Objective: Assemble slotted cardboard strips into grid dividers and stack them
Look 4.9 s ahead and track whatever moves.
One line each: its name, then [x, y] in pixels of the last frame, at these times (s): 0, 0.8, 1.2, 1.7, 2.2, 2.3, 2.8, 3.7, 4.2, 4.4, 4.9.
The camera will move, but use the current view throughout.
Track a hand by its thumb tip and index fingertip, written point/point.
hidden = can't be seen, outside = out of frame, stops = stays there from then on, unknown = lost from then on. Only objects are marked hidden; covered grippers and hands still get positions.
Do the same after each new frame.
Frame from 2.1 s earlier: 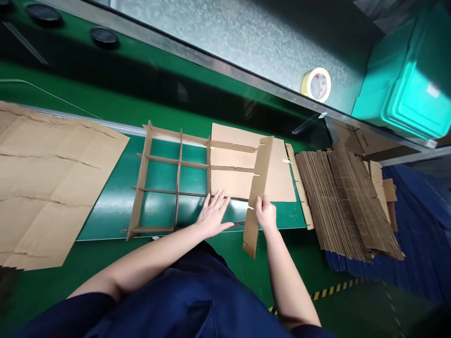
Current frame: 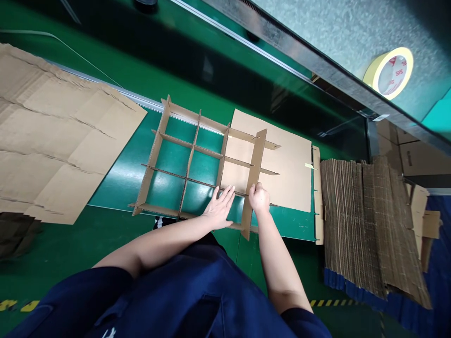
cardboard grid divider: [197, 166] [198, 169] [198, 167] [196, 169] [196, 168] [197, 168] [195, 171] [191, 177] [195, 176] stops
right hand: [253, 186]/[254, 189] [251, 182]/[253, 183] [253, 161]/[254, 161] [254, 161]/[253, 162] [255, 163]/[252, 164] [254, 163]/[252, 165] stops

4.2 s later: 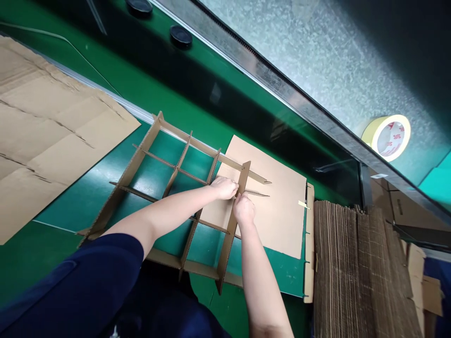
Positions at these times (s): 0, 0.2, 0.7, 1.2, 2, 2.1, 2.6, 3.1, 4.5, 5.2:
cardboard grid divider: [180, 195] [181, 195] [182, 197] [184, 199] [185, 193] [183, 192] [195, 192] [195, 192] [182, 187] [189, 191]
short slotted cardboard strip: hidden hidden hidden hidden hidden hidden hidden hidden [285, 240] [263, 235]
left hand: [236, 190]/[235, 191] [231, 193]/[236, 191] [228, 195]/[236, 194] [228, 200]/[235, 198] [224, 194]/[228, 179] [215, 206]/[220, 187] [173, 211]/[179, 194] [50, 185]/[39, 162] [235, 288]/[238, 286] [246, 274]/[250, 263]

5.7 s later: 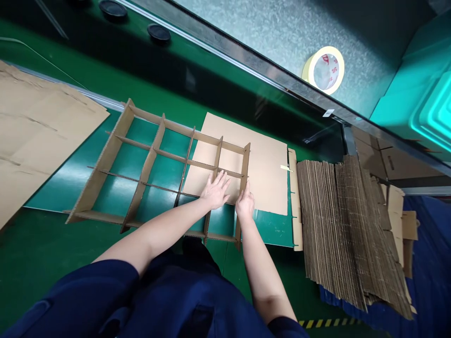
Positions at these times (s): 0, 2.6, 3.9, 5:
cardboard grid divider: [176, 176] [56, 176] outside outside
short slotted cardboard strip: [214, 186] outside outside outside
short slotted cardboard strip: [243, 192] outside outside outside
right hand: [244, 191]/[249, 182] [9, 186]/[24, 168] outside outside

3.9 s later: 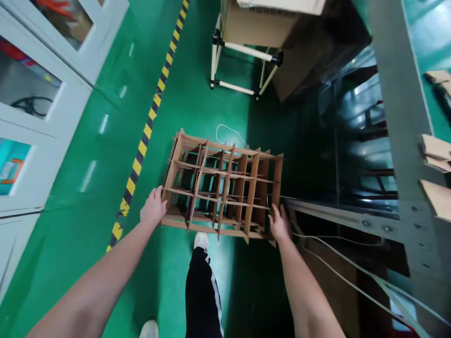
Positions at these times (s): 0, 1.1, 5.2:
cardboard grid divider: [224, 188] [227, 197] hidden
left hand: [166, 199]/[162, 187] [163, 208]/[166, 193] unknown
right hand: [273, 215]/[274, 205] [271, 224]/[272, 211] unknown

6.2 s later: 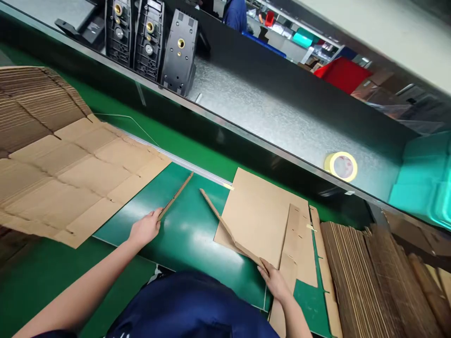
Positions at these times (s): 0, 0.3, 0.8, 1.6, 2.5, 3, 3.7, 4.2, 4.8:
short slotted cardboard strip: [169, 205] [177, 196] [169, 195] [172, 200] [179, 191] [176, 189] [166, 204] [166, 200] [164, 201]
long slotted cardboard strip: [236, 242] [244, 225] [229, 211] [230, 197] [235, 211] [229, 196] [230, 200] stops
long slotted cardboard strip: [288, 263] [288, 263] [288, 263] [288, 263] [288, 263] [288, 263] [237, 237] [209, 223] [219, 219]
left hand: [157, 221]/[162, 211] [181, 197]/[182, 189] [173, 195]/[175, 186] [175, 199]/[180, 189] [179, 198]/[188, 177] [178, 194]/[182, 174] [161, 213]/[162, 202] [162, 206]/[164, 194] [162, 210]/[167, 192]
right hand: [260, 266]/[258, 259] [256, 235]/[256, 224] [221, 208]/[225, 200] [208, 189]/[207, 187] [211, 197]/[206, 188] [262, 210]/[261, 203] unknown

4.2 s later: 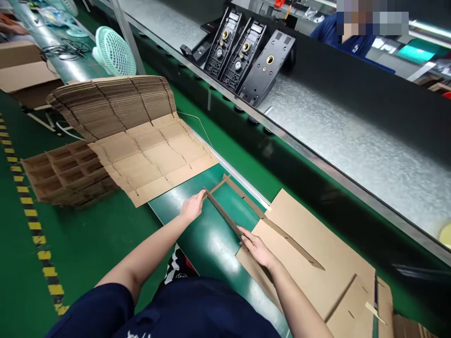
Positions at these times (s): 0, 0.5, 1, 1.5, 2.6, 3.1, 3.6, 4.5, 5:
short slotted cardboard strip: [204, 197] [202, 197] [201, 205] [197, 204] [191, 205] [181, 211] [189, 206] [186, 207] [190, 202]
long slotted cardboard strip: [243, 239] [250, 239] [248, 247] stops
long slotted cardboard strip: [349, 310] [349, 310] outside [335, 303] [227, 268] [224, 272] stops
long slotted cardboard strip: hidden hidden hidden [354, 322] [354, 322] outside outside [181, 312] [181, 308]
left hand: [200, 201]/[205, 191] [199, 204]/[208, 190] [194, 213]/[192, 196] [180, 221]/[182, 213] [175, 225]/[182, 209] [153, 237]/[150, 230] [151, 241]/[154, 236] [149, 240]/[149, 223] [153, 233]/[155, 217]
right hand: [242, 236]/[237, 227] [243, 232]/[239, 227] [325, 325]/outside [320, 295]/[320, 281] [242, 263]/[242, 253] [320, 332]/outside unknown

